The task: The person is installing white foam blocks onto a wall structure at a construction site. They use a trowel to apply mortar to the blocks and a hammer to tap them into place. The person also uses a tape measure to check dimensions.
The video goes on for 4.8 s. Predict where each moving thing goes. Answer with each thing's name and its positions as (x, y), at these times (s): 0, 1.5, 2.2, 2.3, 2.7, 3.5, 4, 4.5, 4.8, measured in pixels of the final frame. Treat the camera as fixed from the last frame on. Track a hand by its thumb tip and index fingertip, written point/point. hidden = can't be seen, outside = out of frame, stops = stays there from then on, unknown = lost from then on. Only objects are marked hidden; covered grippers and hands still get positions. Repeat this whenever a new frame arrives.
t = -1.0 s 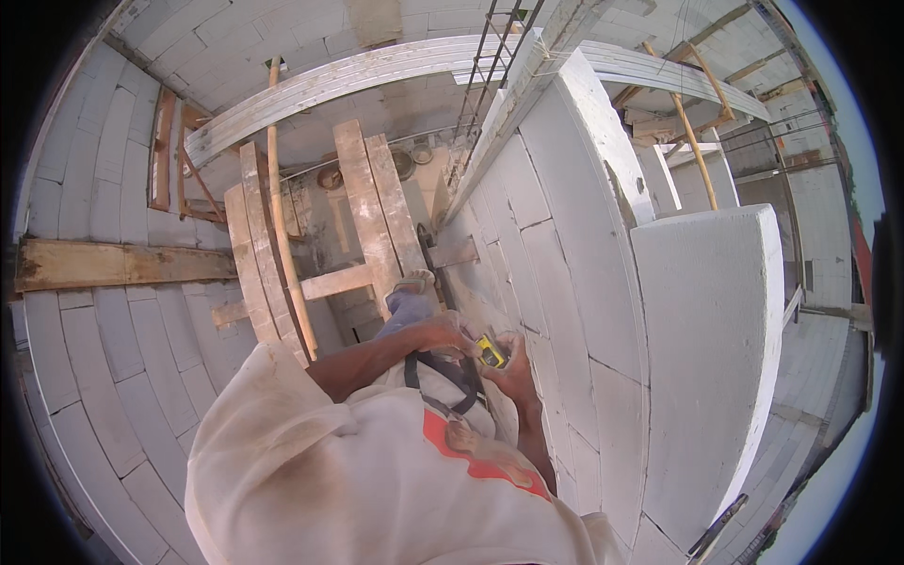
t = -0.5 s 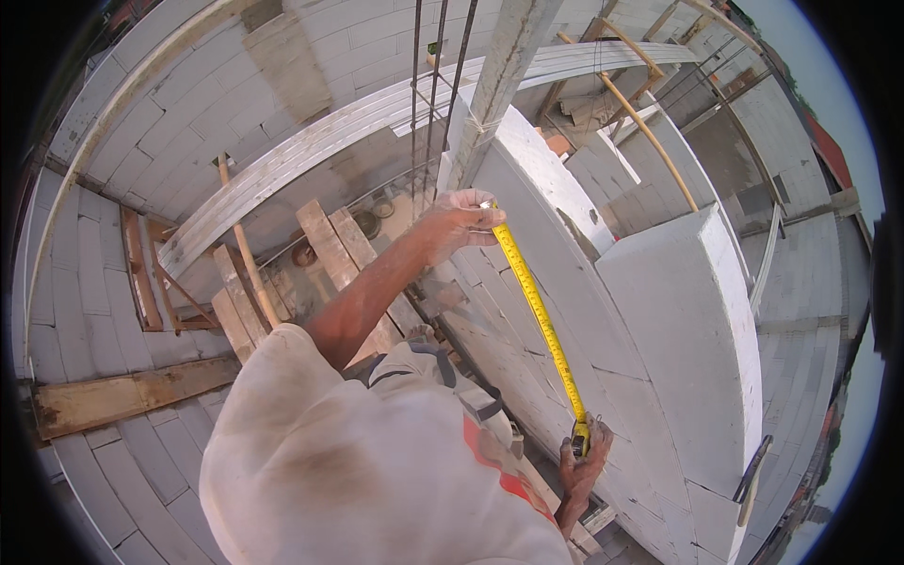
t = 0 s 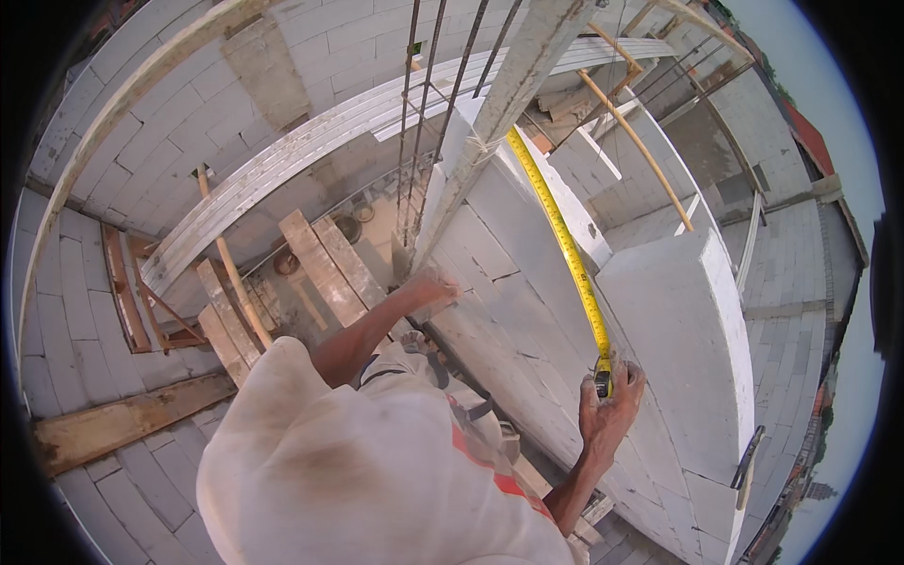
yellow and black tape measure: (603, 381) (619, 374) (622, 375) (623, 379) (616, 374) (610, 371) (607, 380) (514, 419) (506, 424)
left hand: (456, 295)/(453, 292) (376, 332)/(372, 335) (381, 332)/(375, 333) (379, 327)/(373, 330) (371, 326)/(364, 330) (361, 329)/(360, 329) (366, 317)/(361, 324) (369, 333)/(367, 330) (417, 303)/(415, 296)
right hand: (593, 387)/(618, 355) (610, 379)/(631, 340) (615, 381)/(634, 342) (613, 380)/(633, 339) (610, 384)/(631, 342) (600, 381)/(627, 337) (594, 387)/(626, 356) (501, 421)/(532, 401) (490, 430)/(513, 419)

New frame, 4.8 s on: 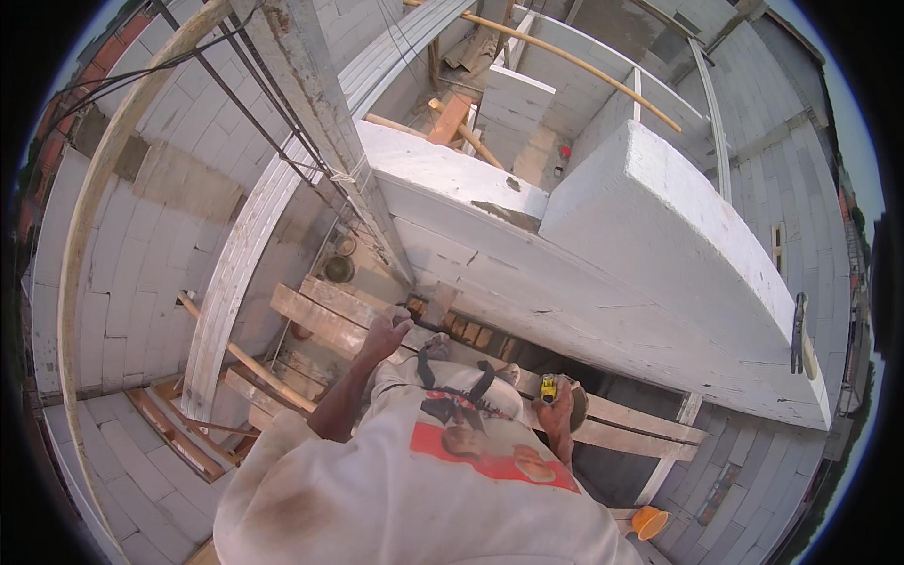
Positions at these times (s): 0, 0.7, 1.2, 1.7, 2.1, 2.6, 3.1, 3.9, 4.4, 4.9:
yellow and black tape measure: (548, 388) (502, 453) hidden hidden hidden (578, 391) (557, 384) (458, 330) (453, 312) (443, 304)
left hand: (408, 322)/(404, 316) (459, 210)/(428, 154) (400, 334)/(390, 330) (410, 354)/(409, 355) (437, 382)/(431, 385) (463, 424)/(454, 437) (472, 432)/(438, 417) (422, 372)/(408, 373) (395, 345)/(381, 341) (404, 317)/(391, 313)
right hand: (536, 401)/(552, 380) (498, 433)/(513, 422) (488, 435)/(490, 430) (532, 402)/(533, 396) (549, 385)/(549, 380) (557, 391)/(557, 383) (542, 379)/(542, 369) (462, 335)/(459, 324) (450, 314)/(456, 306) (440, 303)/(441, 293)

